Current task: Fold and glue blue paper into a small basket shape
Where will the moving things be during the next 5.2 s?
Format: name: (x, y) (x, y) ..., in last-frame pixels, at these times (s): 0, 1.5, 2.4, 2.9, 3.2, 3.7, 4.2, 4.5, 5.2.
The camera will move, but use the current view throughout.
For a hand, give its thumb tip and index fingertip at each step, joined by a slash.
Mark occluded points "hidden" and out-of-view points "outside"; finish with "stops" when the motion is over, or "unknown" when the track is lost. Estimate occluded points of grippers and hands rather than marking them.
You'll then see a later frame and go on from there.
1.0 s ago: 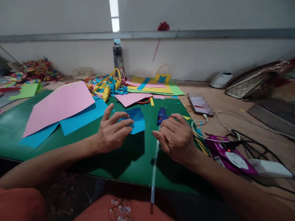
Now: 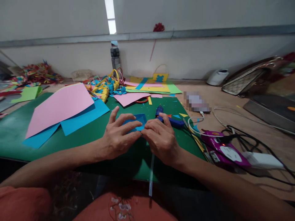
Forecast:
folded blue paper: (136, 122) (139, 121) (145, 126) (144, 123) (141, 138) (141, 139) (132, 125) (139, 132) (138, 129)
left hand: (139, 133)/(140, 135) (133, 131)/(133, 135) (119, 115)/(126, 106) (130, 125)/(133, 109) (135, 135)/(142, 117) (138, 135)/(136, 133) (131, 120)/(127, 123) (136, 129)/(134, 127) (138, 134)/(134, 138)
right hand: (145, 131)/(142, 135) (149, 129)/(150, 132) (162, 111)/(161, 117) (160, 110)/(160, 116) (151, 116)/(150, 119) (148, 115)/(148, 121) (141, 129)/(142, 116) (145, 126)/(142, 126) (143, 128)/(142, 129)

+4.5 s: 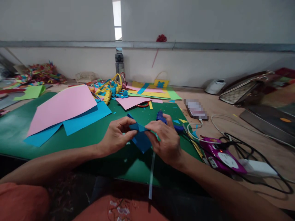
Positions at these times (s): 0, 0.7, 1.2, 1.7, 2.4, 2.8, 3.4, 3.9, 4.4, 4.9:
folded blue paper: (141, 135) (140, 131) (139, 127) (138, 132) (140, 126) (146, 127) (143, 130) (142, 133) (143, 133) (144, 135)
left hand: (138, 132)/(136, 130) (139, 137)/(136, 140) (140, 133)/(132, 140) (139, 130)/(132, 131) (139, 129)/(136, 135) (139, 138)/(141, 130) (138, 132)/(142, 132) (135, 134)/(145, 132) (140, 138)/(146, 133) (139, 135)/(143, 136)
right hand: (147, 129)/(144, 129) (145, 131)/(144, 132) (146, 133)/(141, 133) (146, 132)/(143, 129) (150, 136)/(143, 128) (154, 138)/(145, 133) (151, 141)/(144, 138) (152, 138)/(144, 136) (151, 137)/(142, 135) (153, 138)/(148, 135)

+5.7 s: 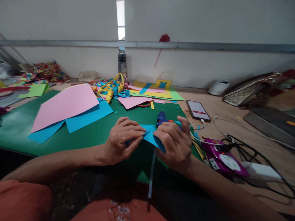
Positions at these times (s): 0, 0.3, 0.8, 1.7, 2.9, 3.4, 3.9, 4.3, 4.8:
folded blue paper: (148, 134) (145, 133) (145, 141) (142, 137) (144, 141) (143, 141) (142, 144) (144, 140) (142, 142)
left hand: (142, 136)/(145, 137) (137, 130)/(140, 130) (140, 135)/(143, 138) (137, 129)/(139, 132) (142, 138)/(146, 137) (137, 133)/(143, 135) (138, 132)/(143, 134) (138, 131)/(136, 133) (140, 133)/(137, 136)
right hand: (157, 137)/(153, 135) (151, 140)/(150, 130) (147, 137)/(147, 140) (149, 151)/(149, 145) (144, 146)/(143, 141) (149, 134)/(150, 131) (147, 136)/(148, 137) (150, 133)/(150, 134) (150, 134)/(149, 137)

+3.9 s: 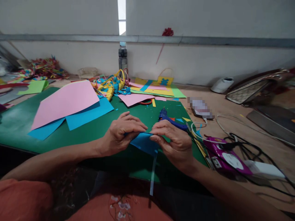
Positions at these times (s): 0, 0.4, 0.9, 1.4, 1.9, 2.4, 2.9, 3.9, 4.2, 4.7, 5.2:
folded blue paper: (145, 142) (146, 138) (144, 140) (145, 136) (145, 136) (143, 135) (142, 135) (144, 134) (145, 136) stops
left hand: (140, 130)/(146, 132) (140, 129)/(138, 131) (142, 131)/(139, 134) (142, 131)/(141, 127) (144, 134)/(143, 137) (144, 134)/(144, 137) (145, 134)/(144, 136) (142, 132)/(140, 133) (143, 134)/(142, 135) (143, 132)/(139, 133) (144, 132)/(144, 132)

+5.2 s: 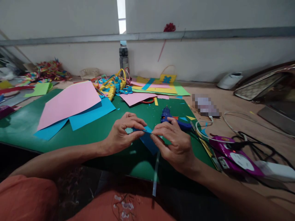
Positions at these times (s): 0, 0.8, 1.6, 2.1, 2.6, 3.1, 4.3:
folded blue paper: (147, 138) (145, 135) (147, 134) (149, 134) (148, 134) (146, 134) (134, 110)
blue hot glue gun: (168, 117) (168, 117) (168, 117) (168, 117) (168, 117) (168, 117) (184, 102)
left hand: (146, 132)/(145, 131) (141, 134)/(143, 137) (143, 135)/(144, 139) (142, 132)/(140, 129) (142, 133)/(141, 134) (139, 134)/(140, 133) (129, 110)/(130, 111)
right hand: (152, 132)/(152, 137) (155, 135)/(150, 138) (157, 136)/(151, 139) (163, 126)/(157, 129) (159, 130)/(152, 131) (157, 131)/(151, 131) (174, 110)/(174, 107)

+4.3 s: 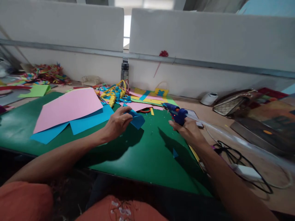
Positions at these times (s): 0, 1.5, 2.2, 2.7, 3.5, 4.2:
folded blue paper: (136, 118) (134, 119) (134, 120) (135, 123) (140, 125) (146, 134)
blue hot glue gun: (177, 114) (160, 136) (160, 137) (161, 135) (159, 122) (161, 124)
left hand: (132, 118)/(132, 119) (133, 122)/(133, 124) (133, 122)/(133, 124) (134, 126)/(134, 126) (134, 122)/(134, 123) (143, 132)/(141, 134)
right hand: (169, 120)/(169, 118) (163, 143)/(156, 129) (164, 144)/(156, 130) (162, 141)/(157, 127) (169, 129)/(163, 121) (150, 133)/(150, 136)

